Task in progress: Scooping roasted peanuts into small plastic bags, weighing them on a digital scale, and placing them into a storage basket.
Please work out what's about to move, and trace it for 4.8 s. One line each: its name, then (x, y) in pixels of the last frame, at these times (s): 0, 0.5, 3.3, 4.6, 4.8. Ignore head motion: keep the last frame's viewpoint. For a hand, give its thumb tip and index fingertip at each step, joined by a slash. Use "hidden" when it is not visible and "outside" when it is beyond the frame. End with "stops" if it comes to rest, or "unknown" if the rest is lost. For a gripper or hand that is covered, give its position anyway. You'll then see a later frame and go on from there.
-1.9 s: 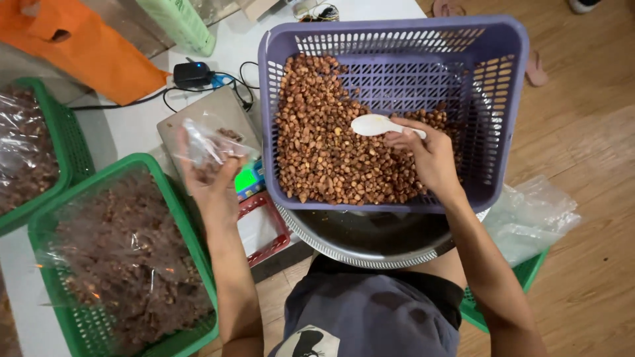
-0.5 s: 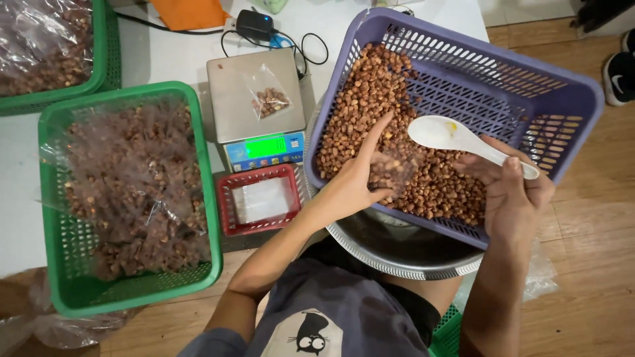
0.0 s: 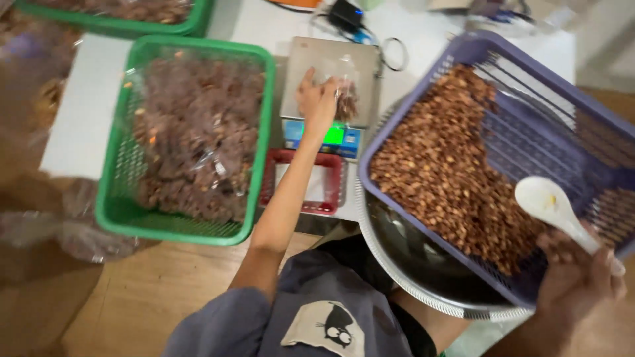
white plastic spoon: (558, 212) (483, 192) (489, 200) (496, 212) (485, 192)
small clear peanut bag: (324, 74) (304, 55) hidden hidden hidden
left hand: (333, 81)/(341, 79) (316, 53)/(292, 35) (201, 146)/(180, 131) (306, 194)/(305, 192) (308, 195)/(310, 194)
right hand: (604, 252)/(583, 227) (518, 209)/(501, 197) (536, 231)/(522, 211) (517, 213)/(496, 212) (507, 194)/(489, 185)

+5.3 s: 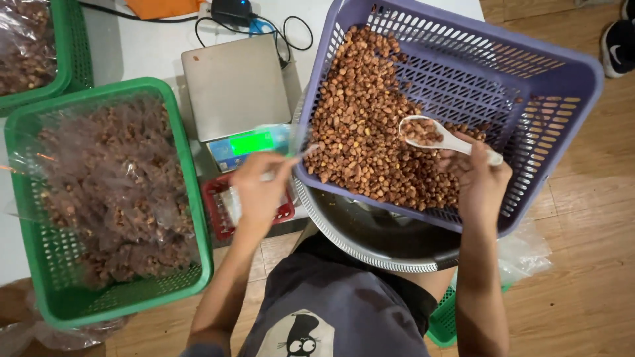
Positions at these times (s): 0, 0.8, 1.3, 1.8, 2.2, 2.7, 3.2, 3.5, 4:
white plastic spoon: (442, 139) (454, 164) (437, 156) (441, 158) (481, 193) (418, 136) (432, 133) (443, 145) (404, 168)
small clear peanut bag: (290, 154) (326, 137) (327, 127) (410, 167) (296, 103) (245, 76) stops
small clear peanut bag: hidden hidden hidden hidden hidden hidden hidden (255, 194) (305, 160)
left hand: (301, 159)/(290, 161) (330, 157)/(332, 156) (338, 148)/(329, 152) (415, 184)/(424, 128) (288, 89)/(265, 57) (260, 132)/(249, 108) (267, 214)/(255, 187) (257, 217)/(261, 202) (283, 175)/(301, 170)
right hand: (478, 143)/(457, 135) (479, 173)/(462, 160) (471, 161)/(451, 155) (453, 182)/(446, 161) (508, 180)/(493, 204) (438, 122)/(427, 135) (467, 134)/(450, 135) (476, 148)/(454, 140) (436, 160)/(414, 165)

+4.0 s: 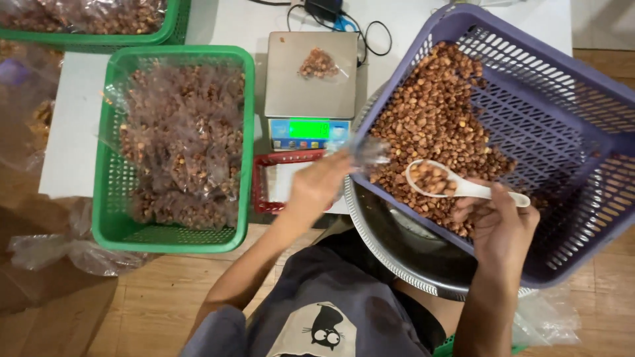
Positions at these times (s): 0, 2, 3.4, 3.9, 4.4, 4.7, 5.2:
white plastic spoon: (456, 185) (543, 192) (499, 174) (493, 175) (540, 167) (474, 181) (494, 180)
small clear peanut bag: (363, 152) (328, 87) (328, 87) (328, 87) (328, 87) (300, 88) (290, 66)
small clear peanut bag: hidden hidden (409, 129) (443, 154) (356, 112) (331, 85) (329, 88)
left hand: (335, 162)/(356, 161) (210, 148)/(177, 140) (389, 146)/(396, 138) (443, 176)/(435, 165) (356, 101)/(364, 101) (314, 69)/(322, 73) (310, 76)/(233, 41)
right hand: (493, 185)/(468, 185) (602, 214)/(575, 208) (546, 172)/(516, 172) (536, 178)/(510, 171) (565, 197)/(565, 176) (497, 189)/(488, 181) (534, 189)/(510, 179)

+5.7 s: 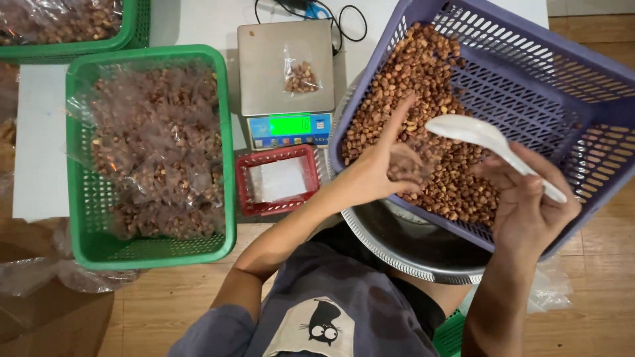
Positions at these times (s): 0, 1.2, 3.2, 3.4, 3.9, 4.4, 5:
white plastic spoon: (488, 140) (478, 154) (479, 142) (483, 154) (539, 125) (472, 159) (452, 158)
small clear peanut bag: (412, 164) (366, 133) hidden hidden hidden hidden hidden
small clear peanut bag: hidden hidden hidden hidden hidden (280, 174) (291, 150)
left hand: (420, 195)/(409, 98) (384, 152)/(384, 132) (126, 173)/(124, 169) (143, 170)/(133, 163) (199, 163)/(178, 148) (291, 195)/(288, 183) (310, 159)/(290, 161)
right hand: (532, 179)/(515, 147) (518, 160)/(493, 153) (523, 167)/(502, 149) (517, 182)/(499, 159) (553, 147)/(557, 128) (496, 163)/(478, 154) (489, 164)/(462, 166)

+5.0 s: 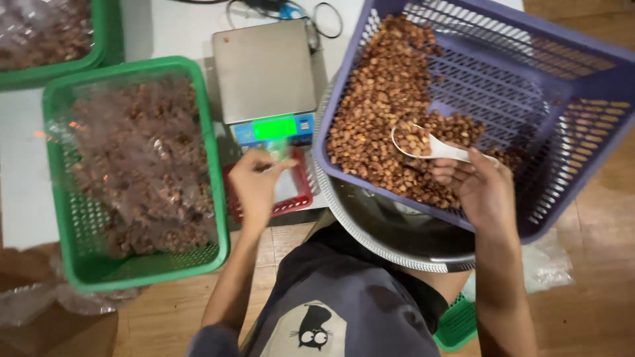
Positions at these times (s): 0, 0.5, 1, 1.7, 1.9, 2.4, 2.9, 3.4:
white plastic spoon: (435, 148) (443, 162) (435, 160) (521, 154) (517, 189) (442, 114) (448, 113) (456, 148)
small clear peanut bag: (277, 155) (353, 130) (379, 140) (327, 124) (259, 93) (256, 82) stops
left hand: (295, 162)/(275, 166) (347, 144)/(340, 154) (386, 158)/(375, 162) (325, 102)/(336, 103) (274, 76)/(277, 79) (282, 182)/(282, 172) (280, 195)/(279, 191) (278, 186)/(278, 183)
right hand: (471, 151)/(445, 155) (479, 165)/(455, 167) (466, 155)/(444, 152) (557, 158)/(540, 155) (554, 170)/(530, 195) (467, 99)/(457, 108) (485, 113)/(463, 114) (493, 144)/(468, 147)

